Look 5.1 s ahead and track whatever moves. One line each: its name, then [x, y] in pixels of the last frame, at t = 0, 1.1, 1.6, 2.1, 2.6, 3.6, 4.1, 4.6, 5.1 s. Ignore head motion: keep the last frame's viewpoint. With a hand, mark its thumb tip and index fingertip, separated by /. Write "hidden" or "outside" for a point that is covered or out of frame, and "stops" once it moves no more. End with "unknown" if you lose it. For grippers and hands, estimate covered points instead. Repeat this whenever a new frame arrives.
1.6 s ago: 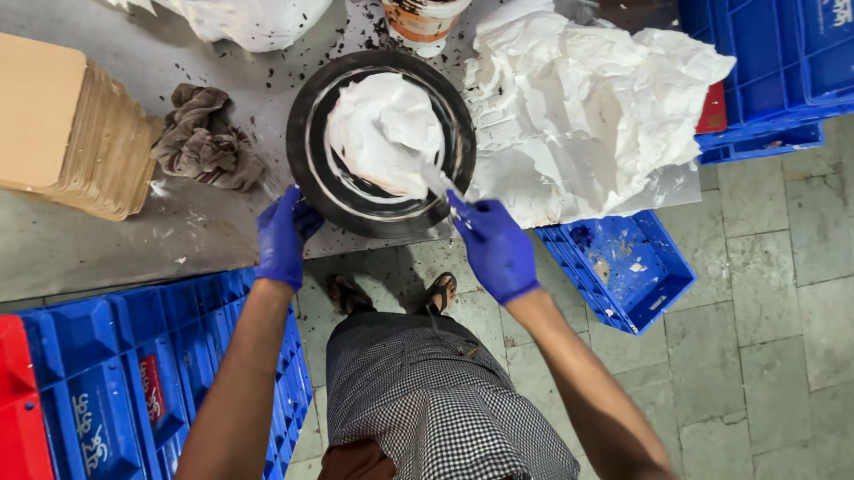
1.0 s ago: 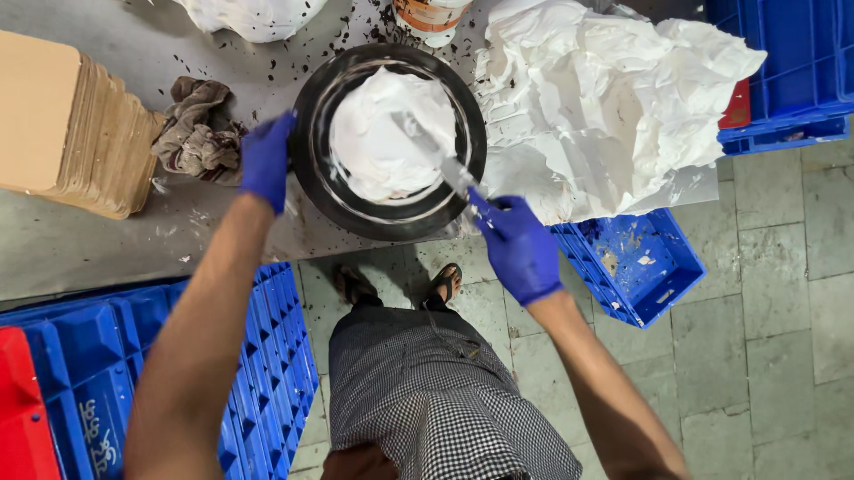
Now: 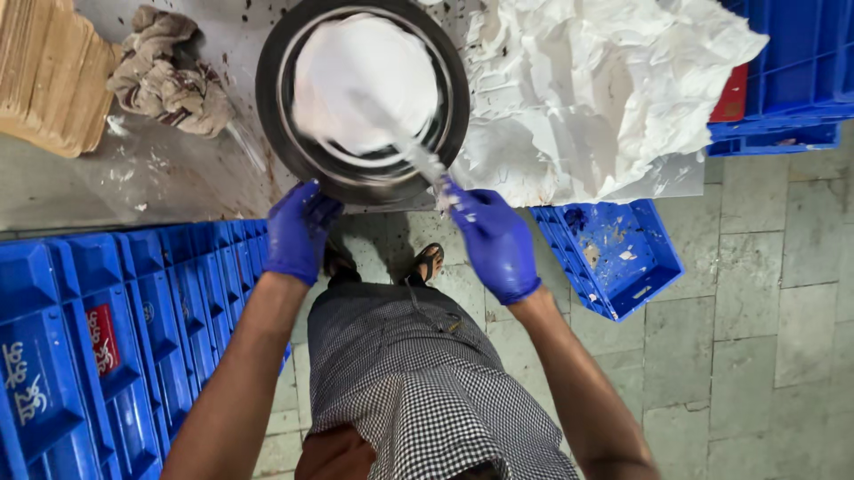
long metal icing spatula with black handle: [418, 156] [659, 53] [422, 24] [336, 119] [354, 80] [338, 100] [313, 67] [474, 110] [553, 131]
round black cake turntable: [363, 99] [371, 94] [383, 93] [383, 91] [379, 91] [375, 93] [374, 93] [390, 100] [360, 101]
round white frosted cake: [366, 83] [377, 84] [394, 78] [400, 71] [390, 82] [380, 87] [386, 88] [400, 92] [361, 91]
left hand: [310, 189]/[316, 180] [295, 154]/[305, 153] [333, 161]/[335, 151] [330, 148]/[329, 132] [341, 158]/[335, 146] [344, 162]/[339, 145] [354, 170]/[346, 154] [440, 250]/[440, 234] [383, 202]/[379, 199]
right hand: [470, 213]/[472, 199] [635, 131]/[612, 156] [504, 45]/[439, 26] [375, 108]/[362, 98] [374, 65]/[390, 58] [352, 61]/[361, 62] [334, 52]/[339, 42] unknown

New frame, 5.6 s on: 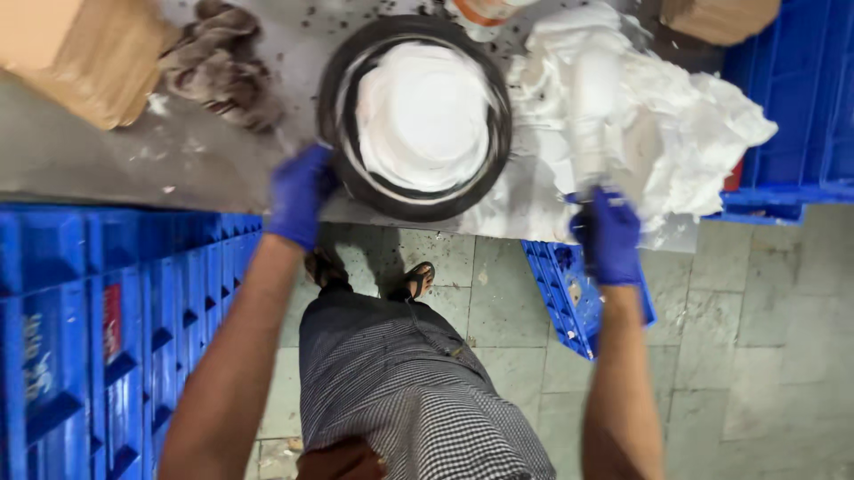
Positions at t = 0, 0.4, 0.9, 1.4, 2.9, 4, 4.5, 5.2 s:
long metal icing spatula with black handle: [591, 160] [494, 43] [421, 121] [426, 135] [409, 148] [580, 111] [547, 234] [500, 234]
round black cake turntable: [415, 119] [437, 115] [437, 114] [432, 116] [430, 120] [425, 117] [408, 119] [383, 113]
round white frosted cake: [423, 115] [451, 104] [447, 108] [444, 112] [433, 117] [434, 108] [410, 118] [383, 107]
left hand: [321, 146]/[328, 147] [361, 157]/[362, 142] [376, 161]/[365, 145] [376, 168]/[369, 155] [363, 162]/[357, 146] [278, 65]/[280, 62] [313, 181]/[324, 180] [318, 208]/[346, 211]
right hand: [597, 185]/[578, 195] [582, 71]/[534, 51] [443, 93]/[450, 95] [442, 98]/[446, 105] [421, 107]/[429, 102] [509, 157]/[509, 148] [533, 261]/[537, 259] [505, 280]/[493, 275]

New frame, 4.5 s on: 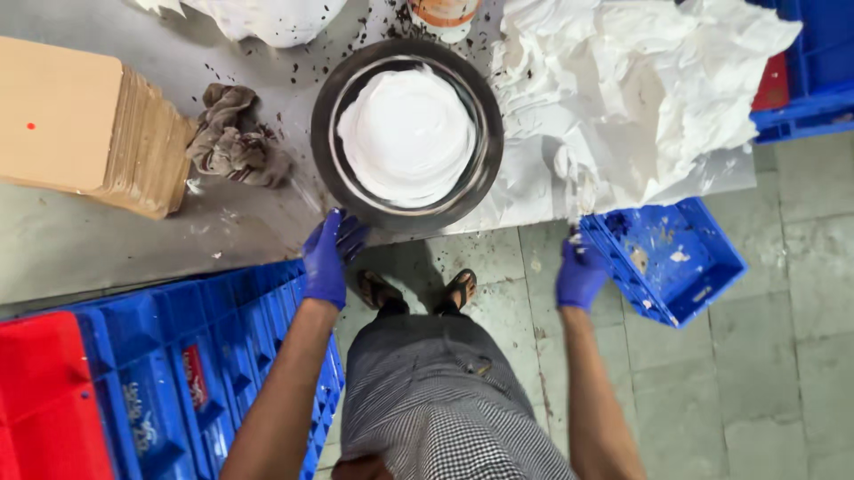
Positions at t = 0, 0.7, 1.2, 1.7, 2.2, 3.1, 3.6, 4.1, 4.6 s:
long metal icing spatula with black handle: [574, 207] [527, 219] [523, 189] [505, 203] [578, 245] [546, 191] [621, 251] [500, 154] [479, 154]
round black cake turntable: [407, 135] [383, 136] [408, 140] [418, 131] [407, 136] [396, 133] [412, 142] stops
round white frosted cake: [408, 133] [384, 131] [411, 132] [426, 128] [413, 125] [394, 123] [417, 140] [407, 132] [408, 132]
left hand: [333, 216]/[344, 212] [343, 239]/[370, 235] [327, 113]/[344, 116] [442, 289]/[443, 272] [376, 225]/[378, 219] [306, 174]/[323, 162] [354, 77]/[361, 81] [482, 304]/[500, 267] [502, 272]/[496, 203]
right hand: [566, 238]/[570, 234] [542, 264]/[530, 261] [528, 242]/[538, 217] [519, 254]/[527, 222] [575, 284]/[578, 268] [540, 245]/[553, 216] [595, 300]/[589, 294] [525, 218]/[510, 212] [507, 219]/[504, 196]

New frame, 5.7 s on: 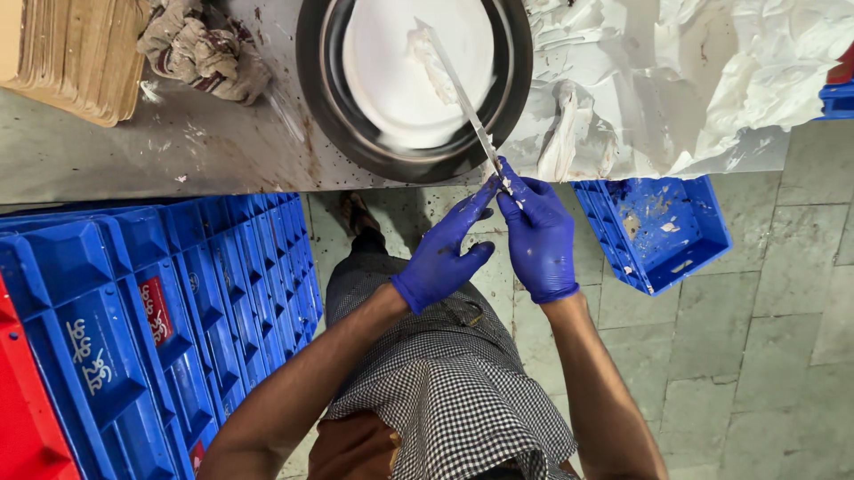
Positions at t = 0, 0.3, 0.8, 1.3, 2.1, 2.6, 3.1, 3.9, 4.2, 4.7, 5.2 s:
long metal icing spatula with black handle: [471, 117] [469, 121] [470, 125] [395, 171] [565, 215] [534, 112] [526, 187] [298, 115] [212, 97] [166, 69] [308, 192]
crumpled brown cloth rag: [203, 48] [203, 48] [203, 48] [203, 48] [203, 48] [203, 48] [203, 48] [266, 186] [216, 201] [197, 125] [199, 63]
left hand: [491, 252]/[491, 183] [489, 254]/[490, 185] [488, 255]/[488, 187] [456, 246]/[453, 210] [242, 88]/[250, 82] outside [321, 147]/[285, 118] [215, 176]/[252, 153] [189, 204]/[210, 165] [211, 152]/[204, 117] [219, 74]/[195, 49]
right hand: [502, 198]/[501, 176] [501, 202]/[500, 179] [497, 205]/[497, 181] [466, 232]/[462, 213] [547, 264]/[561, 245] [530, 178]/[553, 143] [530, 247]/[547, 211] [365, 179]/[343, 204] [263, 133]/[252, 165] [263, 157]/[278, 162] [350, 253]/[354, 234]

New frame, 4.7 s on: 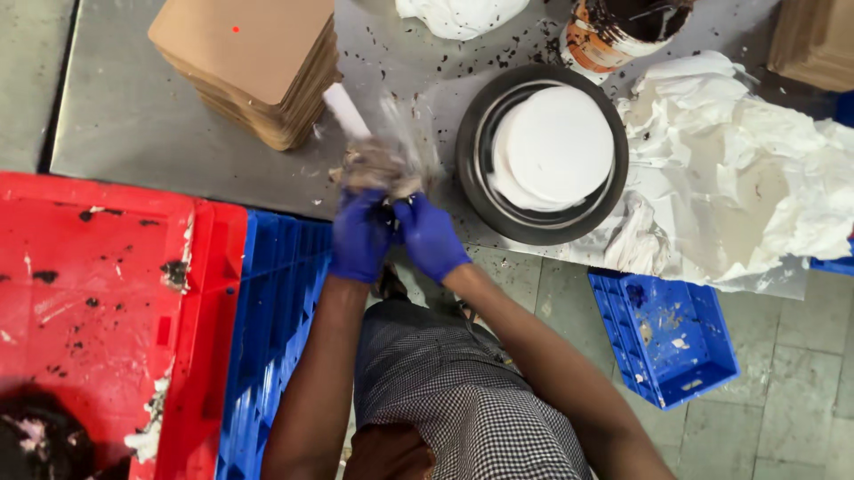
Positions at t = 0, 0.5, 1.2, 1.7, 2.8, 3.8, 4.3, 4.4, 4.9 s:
long metal icing spatula with black handle: [352, 123] [438, 236] [672, 244] [641, 225] [594, 247] [664, 264] [595, 203] [583, 201] [592, 193]
crumpled brown cloth rag: [378, 167] [370, 124] [387, 121] stops
chocolate-coated ladle: hidden hidden outside outside [541, 14] [534, 159] [558, 34] [566, 2] hidden
left hand: [358, 189]/[360, 162] [368, 133]/[355, 112] [597, 26]/outside outside [472, 41]/[466, 42] [452, 189]/[448, 182] [491, 57]/[490, 70] [525, 19]/[511, 34] [467, 51]/[454, 56]
right hand: [400, 201]/[402, 208] [464, 293]/[465, 278] [662, 286]/[651, 286] [651, 278]/[637, 272] [585, 297]/[574, 293] [656, 315]/[645, 292] [604, 277]/[610, 262] [590, 261]/[600, 243] [602, 247]/[610, 227]

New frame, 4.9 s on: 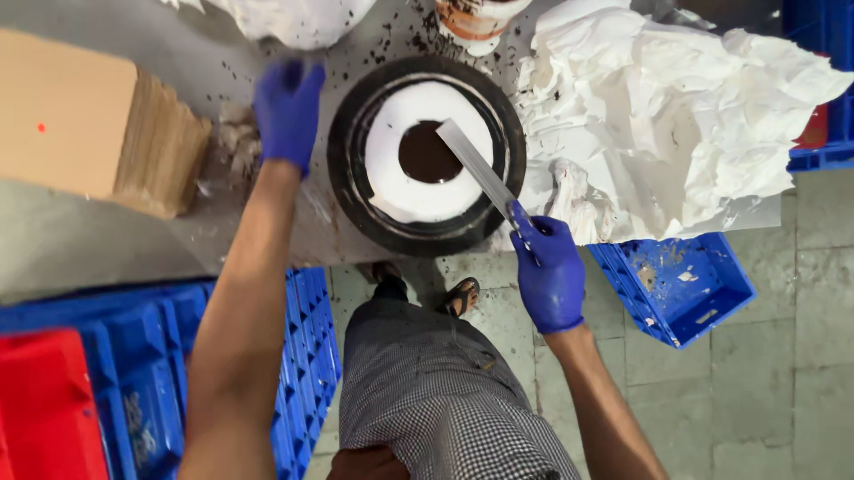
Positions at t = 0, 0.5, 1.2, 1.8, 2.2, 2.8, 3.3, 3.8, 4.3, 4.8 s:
long metal icing spatula with black handle: [491, 183] [484, 195] [476, 198] [467, 202] [506, 115] [621, 102] [612, 144] [461, 227] stops
left hand: [322, 63]/[315, 71] [388, 255]/[403, 250] [373, 225]/[386, 224] [432, 273]/[436, 261] [416, 270]/[419, 258] [440, 242]/[442, 235] [251, 201]/[274, 187] [340, 220]/[394, 206] [355, 231]/[405, 215] [359, 232]/[410, 219]
right hand: [515, 237]/[518, 214] [514, 251]/[514, 233] [508, 253]/[507, 227] [498, 254]/[502, 235] [519, 157]/[526, 153] [618, 160]/[623, 141] [608, 218]/[616, 183] [527, 244]/[483, 223] [518, 237]/[476, 218] [518, 237]/[479, 216]

